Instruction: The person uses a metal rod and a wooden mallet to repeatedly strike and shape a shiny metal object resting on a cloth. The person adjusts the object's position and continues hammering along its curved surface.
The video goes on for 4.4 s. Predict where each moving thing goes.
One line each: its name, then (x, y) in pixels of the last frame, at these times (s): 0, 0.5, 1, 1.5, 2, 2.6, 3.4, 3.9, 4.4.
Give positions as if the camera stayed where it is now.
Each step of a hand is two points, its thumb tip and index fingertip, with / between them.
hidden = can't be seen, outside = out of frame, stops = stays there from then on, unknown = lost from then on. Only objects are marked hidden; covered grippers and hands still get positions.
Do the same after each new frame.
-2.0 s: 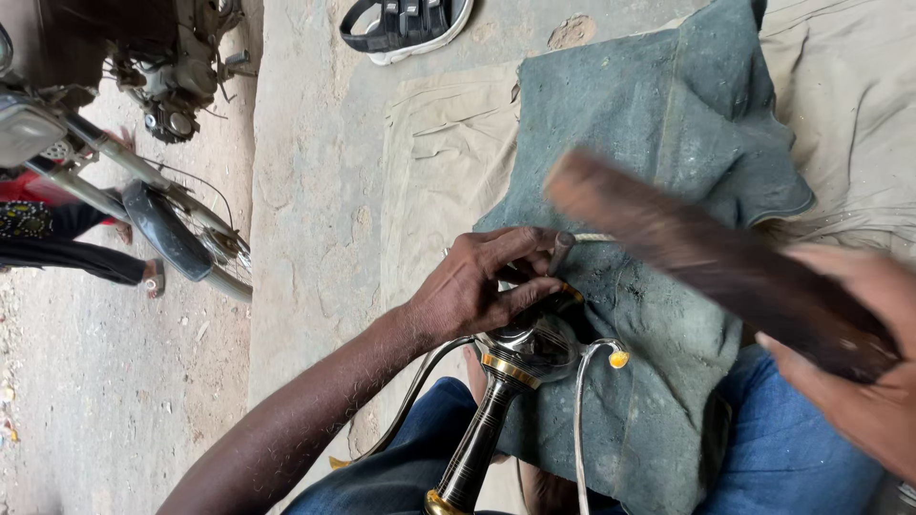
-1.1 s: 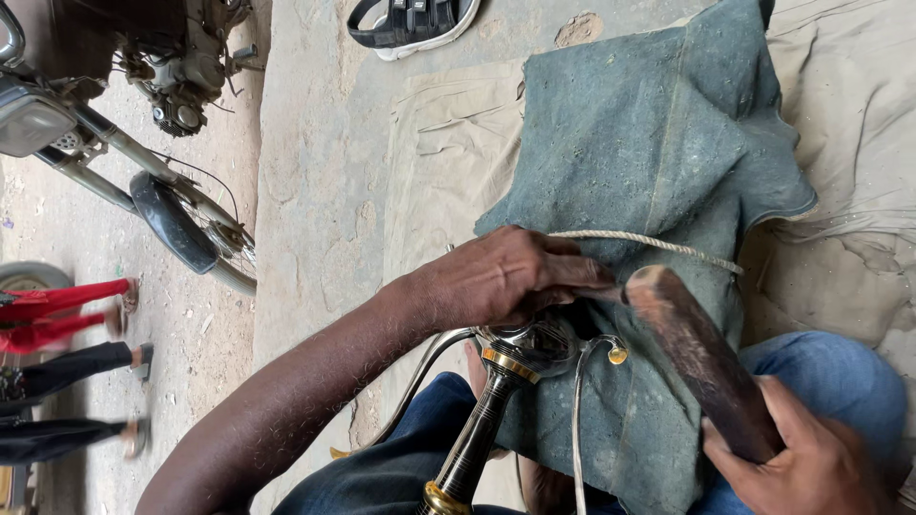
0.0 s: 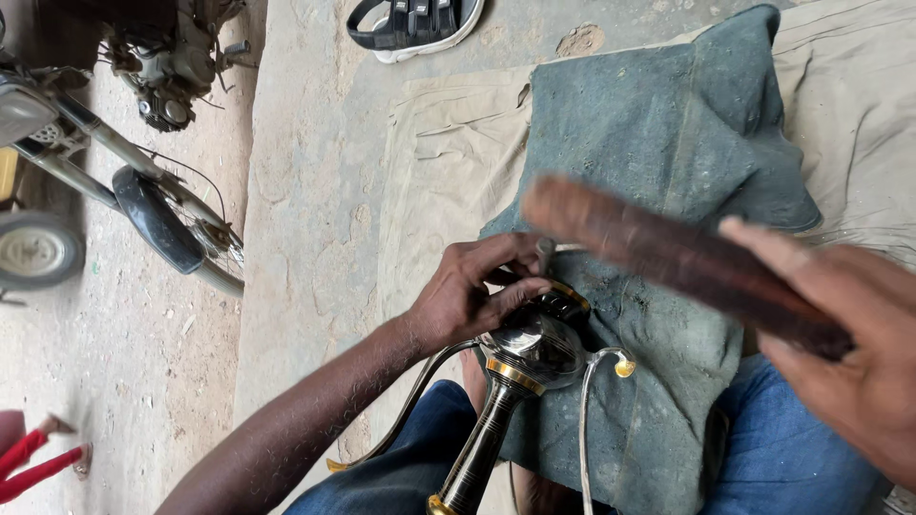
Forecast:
dark wooden mallet: (687, 267) (606, 138) (799, 173) (708, 328) (721, 228) (644, 194) (538, 152) (651, 183) (719, 364)
short metal rod: (544, 260) (518, 250) (544, 254) (562, 282) (526, 245) (524, 249) (498, 237) (460, 230) (379, 385)
left hand: (547, 289)/(550, 261) (536, 283)/(523, 243) (543, 289)/(551, 240) (556, 299)/(580, 268) (529, 275)/(524, 249) (527, 278)/(524, 253) (517, 268)/(505, 240) (478, 268)/(469, 254) (394, 419)/(422, 366)
right hand: (758, 328)/(734, 228) (705, 214)/(672, 140) (692, 277)/(733, 242) (746, 374)/(773, 348) (766, 329)/(771, 242) (721, 251)/(677, 162) (640, 157)/(601, 101) (708, 280)/(710, 210) (655, 479)/(665, 428)

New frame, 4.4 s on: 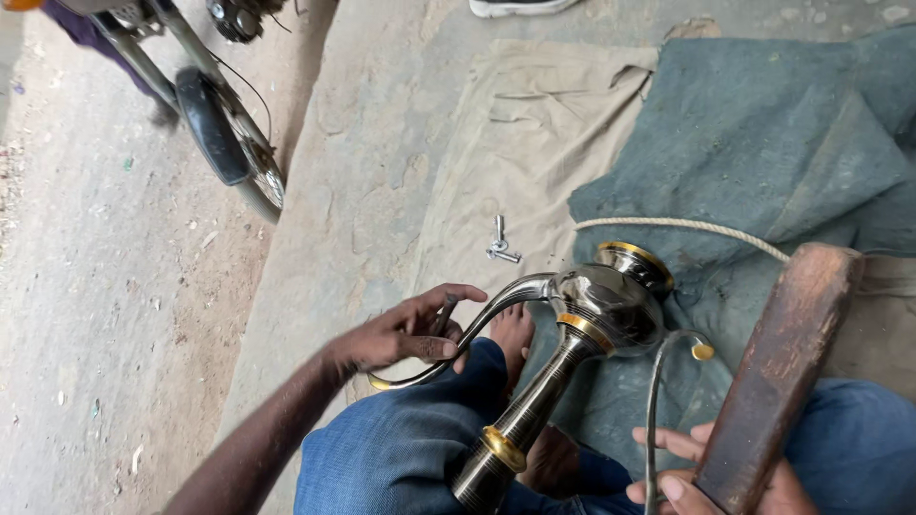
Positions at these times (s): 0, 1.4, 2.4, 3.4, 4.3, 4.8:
dark wooden mallet: (776, 379) (892, 466) (725, 416) (717, 420) (751, 419) (763, 380)
short metal rod: (444, 315) (747, 272) (731, 296) (717, 313) (735, 302) (730, 268)
shiny metal ewer with gold bands: (580, 340) (561, 306) stops
left hand: (455, 348)/(485, 308) (714, 291)/(717, 280) (716, 285)/(757, 291) (731, 284)/(735, 311) (752, 274)/(756, 309) (697, 282)/(737, 267)
right hand: (682, 476)/(701, 430) (755, 495)/(814, 448) (690, 491)/(720, 450) (663, 492)/(688, 448) (677, 480)/(706, 439) (727, 479)/(743, 424)

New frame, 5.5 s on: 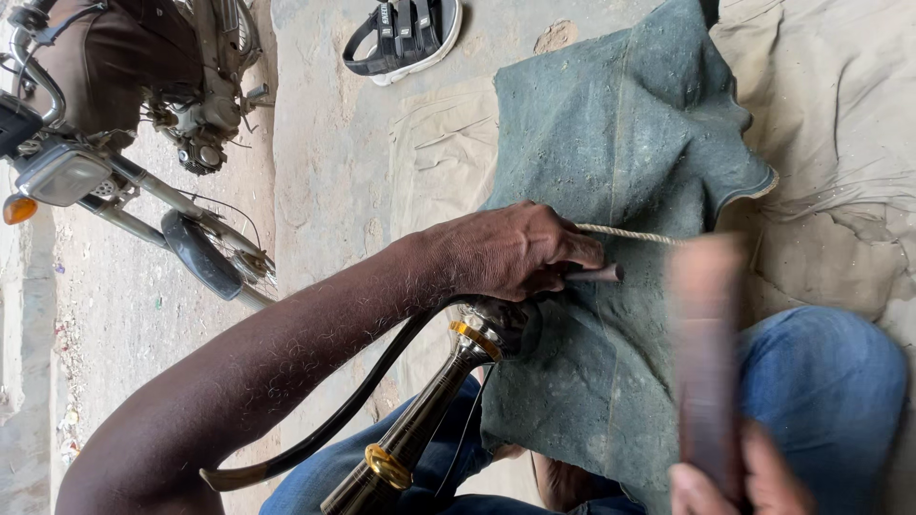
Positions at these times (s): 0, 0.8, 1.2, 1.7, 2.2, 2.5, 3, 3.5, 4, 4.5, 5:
dark wooden mallet: (707, 372) (809, 381) (691, 383) (698, 299) (710, 278) (827, 238) (694, 349) (731, 280) (723, 259) (651, 195) (815, 174)
short metal rod: (587, 275) (597, 278) (584, 284) (562, 247) (544, 239) (557, 236) (573, 270) (558, 233) (540, 229) (510, 214) (521, 214)
left hand: (566, 292)/(605, 266) (572, 292)/(625, 266) (563, 289)/(610, 276) (541, 270)/(556, 248) (534, 263)/(538, 241) (540, 263)/(558, 239) (556, 277)/(589, 261) (543, 260)/(579, 231) (522, 256)/(549, 230) (508, 252)/(505, 229) (514, 246)/(522, 221)
right hand: (683, 463)/(697, 412) (716, 460)/(746, 421) (701, 456)/(725, 410) (705, 379)/(737, 297) (735, 333)/(760, 325) (741, 352)/(765, 346) (707, 431)/(722, 387) (716, 365)/(745, 314) (743, 322)/(740, 263) (699, 231)/(672, 164) (720, 267)/(759, 266)

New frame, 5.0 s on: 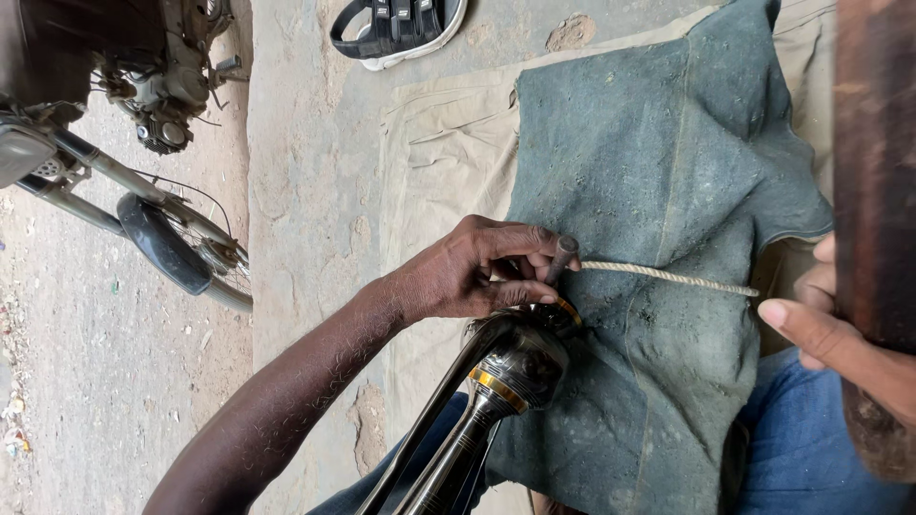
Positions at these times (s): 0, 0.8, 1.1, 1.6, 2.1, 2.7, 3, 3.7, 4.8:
dark wooden mallet: (876, 229) (782, 391) (589, 436) (597, 453) (852, 420) (742, 443) (751, 442) (772, 346) (712, 443)
short metal rod: (560, 263) (459, 233) (539, 286) (693, 413) (637, 313) (649, 351) (641, 354) (604, 309) (626, 362)
shiny metal ewer with gold bands: (497, 392) (497, 392) (495, 412) (476, 408) (499, 401) stops
left hand: (550, 301)/(560, 271) (473, 275)/(503, 273) (513, 326)/(540, 357) (677, 444)/(677, 403) (615, 332)/(644, 306) (648, 324)/(673, 341) (630, 322)/(645, 341) (586, 343)/(618, 299) (602, 357)/(648, 352)
right hand: (760, 318)/(802, 320) (665, 477)/(695, 438) outside/(532, 452) outside/(557, 440) outside/(806, 473) outside/(769, 458) (729, 507)/(765, 456) (797, 457)/(828, 380) outside/(741, 472)

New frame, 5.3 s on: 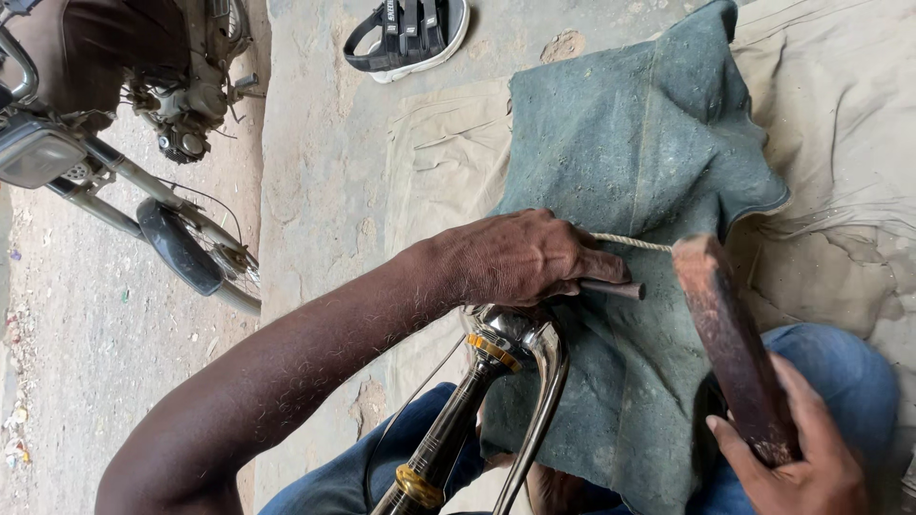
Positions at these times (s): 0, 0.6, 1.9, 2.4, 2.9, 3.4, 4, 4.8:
dark wooden mallet: (736, 351) (757, 256) (751, 349) (778, 311) (689, 238) (768, 136) (730, 329) (751, 239)
short metal rod: (607, 288) (567, 250) (579, 257) (566, 257) (540, 237) (533, 227) (556, 265) (542, 218)
left hand: (589, 280)/(620, 273) (552, 283)/(570, 248) (579, 273)/(605, 251) (546, 275)/(582, 253) (540, 269)/(548, 227) (532, 264)/(540, 219) (553, 282)/(580, 258) (531, 252)/(554, 212)
right hand: (727, 423)/(775, 365) (736, 345)/(763, 269) (715, 409)/(745, 377) (737, 369)/(776, 296) (740, 301)/(716, 205) (745, 290)/(732, 198) (756, 381)/(777, 318) (782, 295)/(769, 218)

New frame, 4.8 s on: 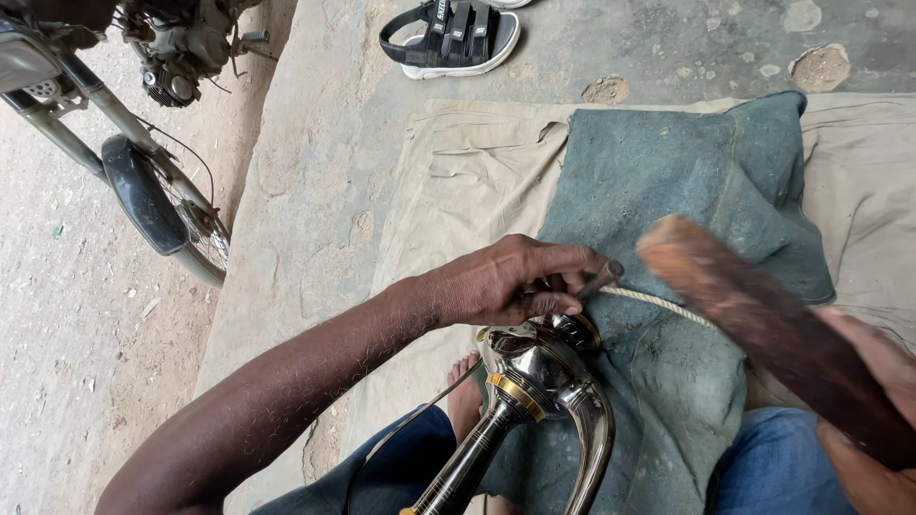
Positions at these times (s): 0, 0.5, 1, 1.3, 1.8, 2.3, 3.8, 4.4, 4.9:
dark wooden mallet: (780, 340) (721, 305) (669, 223) (682, 257) (692, 303) (808, 348) (617, 206) (735, 239) (698, 510)
short metal rod: (595, 283) (573, 285) (548, 268) (548, 274) (564, 290) (564, 277) (524, 263) (497, 242) (463, 333)
left hand: (577, 316)/(608, 279) (568, 315)/(582, 283) (551, 302)/(554, 263) (553, 309)/(550, 274) (566, 319)/(581, 283) (565, 306)/(566, 288) (536, 298)/(531, 262) (507, 276)/(502, 234) (465, 373)/(477, 334)
right hand: (801, 402)/(803, 325) (785, 350)/(777, 264) (745, 268)/(712, 197) (781, 290)/(732, 213) (758, 356)/(767, 300) (769, 425)/(798, 403) (727, 235)/(675, 167) (756, 384)/(749, 307) outside/(630, 499)

